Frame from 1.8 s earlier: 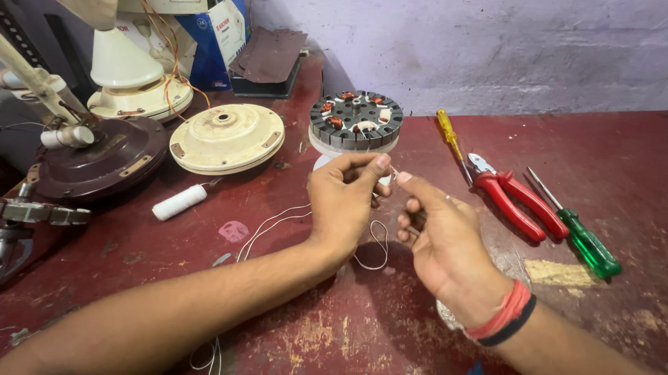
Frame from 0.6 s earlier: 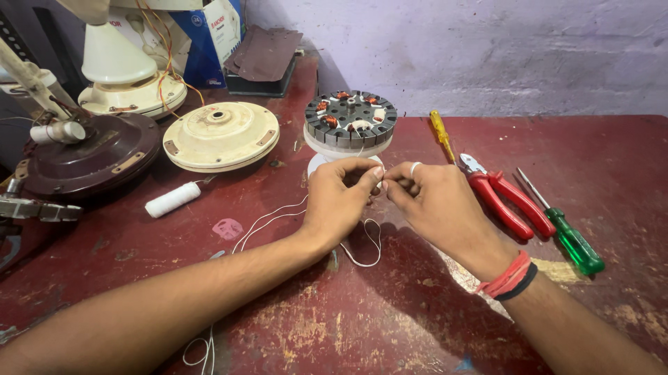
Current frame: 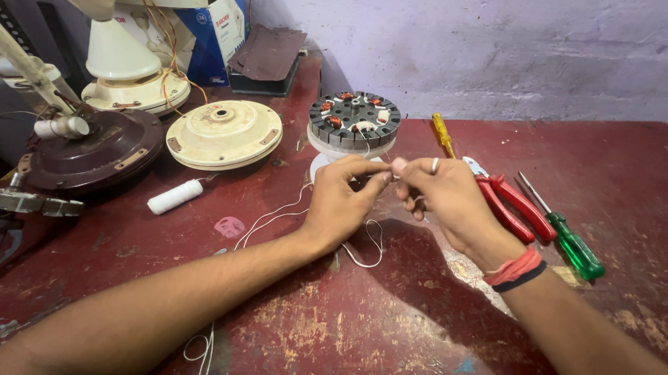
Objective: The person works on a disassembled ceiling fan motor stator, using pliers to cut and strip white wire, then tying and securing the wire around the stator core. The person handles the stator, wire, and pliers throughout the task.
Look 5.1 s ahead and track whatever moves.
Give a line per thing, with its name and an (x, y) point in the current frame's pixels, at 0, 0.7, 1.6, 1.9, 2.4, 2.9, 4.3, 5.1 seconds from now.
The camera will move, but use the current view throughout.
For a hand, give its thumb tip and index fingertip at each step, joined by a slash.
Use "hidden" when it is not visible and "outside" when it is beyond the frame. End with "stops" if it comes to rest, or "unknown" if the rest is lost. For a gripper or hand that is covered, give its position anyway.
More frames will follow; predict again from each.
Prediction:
right hand: (401, 167)/(394, 181) (392, 174)/(391, 166) (393, 174)/(387, 165) (392, 170)/(395, 167) (393, 169)/(394, 166) (396, 170)/(394, 168) (401, 169)/(401, 172) (416, 169)/(419, 158)

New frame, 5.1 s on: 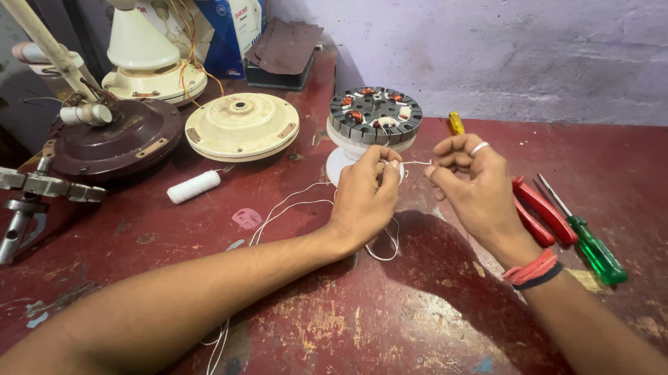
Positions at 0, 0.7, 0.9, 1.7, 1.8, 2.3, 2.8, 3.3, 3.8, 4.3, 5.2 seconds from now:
left hand: (395, 163)/(396, 166) (395, 168)/(401, 164) (396, 165)/(401, 163) (392, 161)/(399, 165) (397, 164)/(404, 167) (402, 167)/(407, 157) (400, 165)/(401, 154) (399, 160)/(397, 154) (397, 158)/(396, 151) (396, 166)/(398, 152) (397, 165)/(396, 159)
right hand: (432, 168)/(436, 157) (430, 168)/(430, 157) (427, 167)/(433, 162) (423, 168)/(431, 167) (420, 176)/(426, 174) (407, 166)/(417, 165) (414, 167)/(413, 143) (410, 163)/(414, 155) (407, 164)/(407, 158) (405, 167)/(408, 160) (406, 170)/(410, 162)

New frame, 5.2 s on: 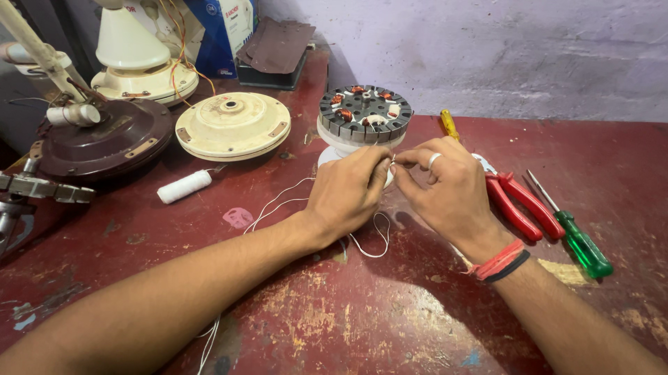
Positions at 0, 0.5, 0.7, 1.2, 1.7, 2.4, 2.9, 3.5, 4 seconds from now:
left hand: (389, 163)/(388, 157) (391, 164)/(390, 159) (386, 160)/(384, 157) (379, 163)/(386, 151) (376, 164)/(384, 157) (379, 146)/(374, 175) (374, 159)/(363, 167) (367, 176)/(360, 174) (366, 175)/(353, 179)
right hand: (397, 168)/(401, 160) (404, 161)/(410, 158) (414, 161)/(418, 160) (423, 157)/(430, 160) (405, 175)/(410, 160) (412, 161)/(417, 159) (420, 156)/(428, 156) (415, 156)/(427, 165) (416, 160)/(420, 157)

